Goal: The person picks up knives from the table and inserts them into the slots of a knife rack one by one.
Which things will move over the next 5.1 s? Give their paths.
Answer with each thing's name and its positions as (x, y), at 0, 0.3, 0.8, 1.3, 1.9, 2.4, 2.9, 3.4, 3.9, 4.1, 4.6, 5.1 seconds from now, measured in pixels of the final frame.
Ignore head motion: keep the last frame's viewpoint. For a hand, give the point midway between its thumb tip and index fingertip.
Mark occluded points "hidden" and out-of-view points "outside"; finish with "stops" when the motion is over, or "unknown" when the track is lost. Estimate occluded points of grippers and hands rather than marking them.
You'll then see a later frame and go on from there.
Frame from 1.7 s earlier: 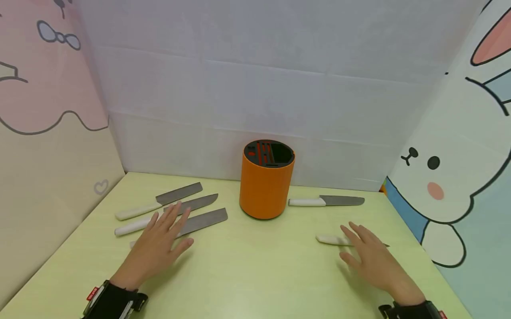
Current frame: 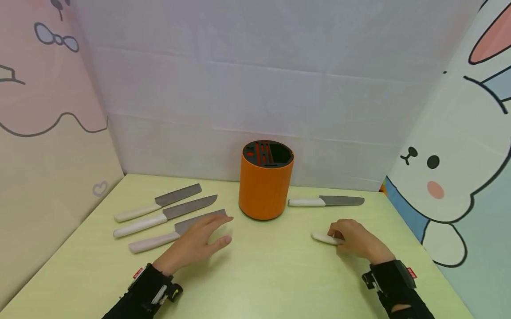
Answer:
small white-handled paring knife: (339, 242) (333, 236) (318, 228) (299, 221) (280, 212) (278, 211) (277, 212) (276, 212) (275, 212) (274, 213) (274, 212) (275, 208)
left hand: (230, 229) (233, 226) (237, 222) (241, 219) (243, 217) (242, 214) (247, 205) (271, 188) (280, 187) (281, 188) (281, 190) (281, 184)
right hand: (333, 241) (326, 235) (305, 224) (288, 217) (277, 205) (277, 204) (276, 205) stops

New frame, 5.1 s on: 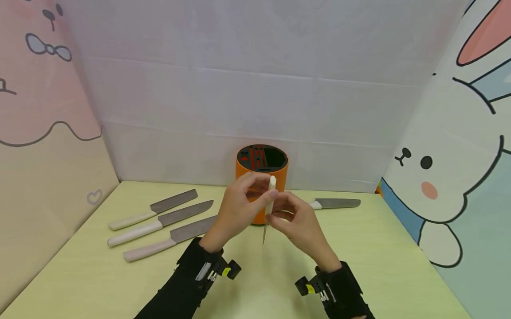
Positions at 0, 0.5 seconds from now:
small white-handled paring knife: (268, 212) (268, 189)
left hand: (274, 187) (273, 157)

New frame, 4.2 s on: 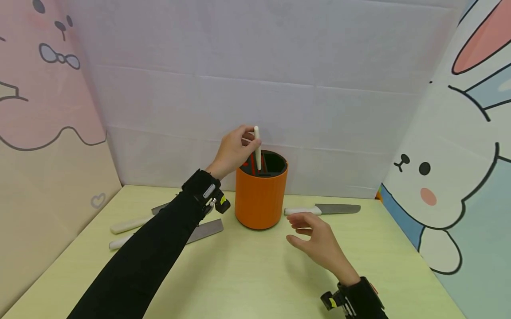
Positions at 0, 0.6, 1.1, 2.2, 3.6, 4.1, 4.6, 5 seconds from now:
left hand: (258, 136) (252, 135) (239, 158) (224, 224) unknown
right hand: (287, 228) (288, 227) (292, 225) (316, 232) (308, 212) (305, 212) stops

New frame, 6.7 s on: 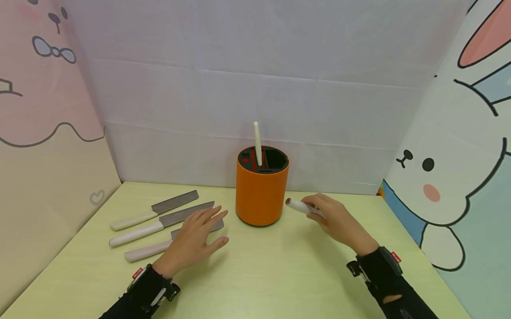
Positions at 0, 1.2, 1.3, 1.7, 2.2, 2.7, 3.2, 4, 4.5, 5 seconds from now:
white-handled knife with metal end cap: (319, 213) (295, 203) (291, 203) (277, 204) (273, 207) (272, 208) (273, 209) (274, 209) (277, 204) (279, 178)
right hand: (304, 211) (296, 190) (293, 189) (279, 188) (275, 191) (273, 191) (274, 192) (273, 194) (276, 191) (283, 190)

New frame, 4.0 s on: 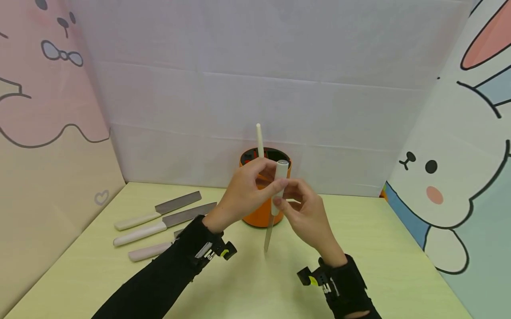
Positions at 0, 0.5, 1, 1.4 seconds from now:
white-handled knife with metal end cap: (275, 209) (278, 204) (281, 179) (283, 151)
left hand: (283, 178) (287, 169) (290, 137) (294, 102)
right hand: (275, 194) (278, 191) (284, 191) (293, 207)

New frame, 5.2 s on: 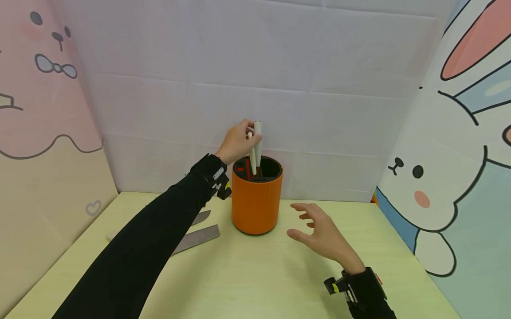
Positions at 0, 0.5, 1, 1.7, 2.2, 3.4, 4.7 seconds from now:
left hand: (257, 132) (250, 129) (230, 151) (196, 215) (197, 231) (167, 239) (153, 260)
right hand: (289, 219) (291, 218) (297, 220) (303, 230) (303, 236) (298, 239) unknown

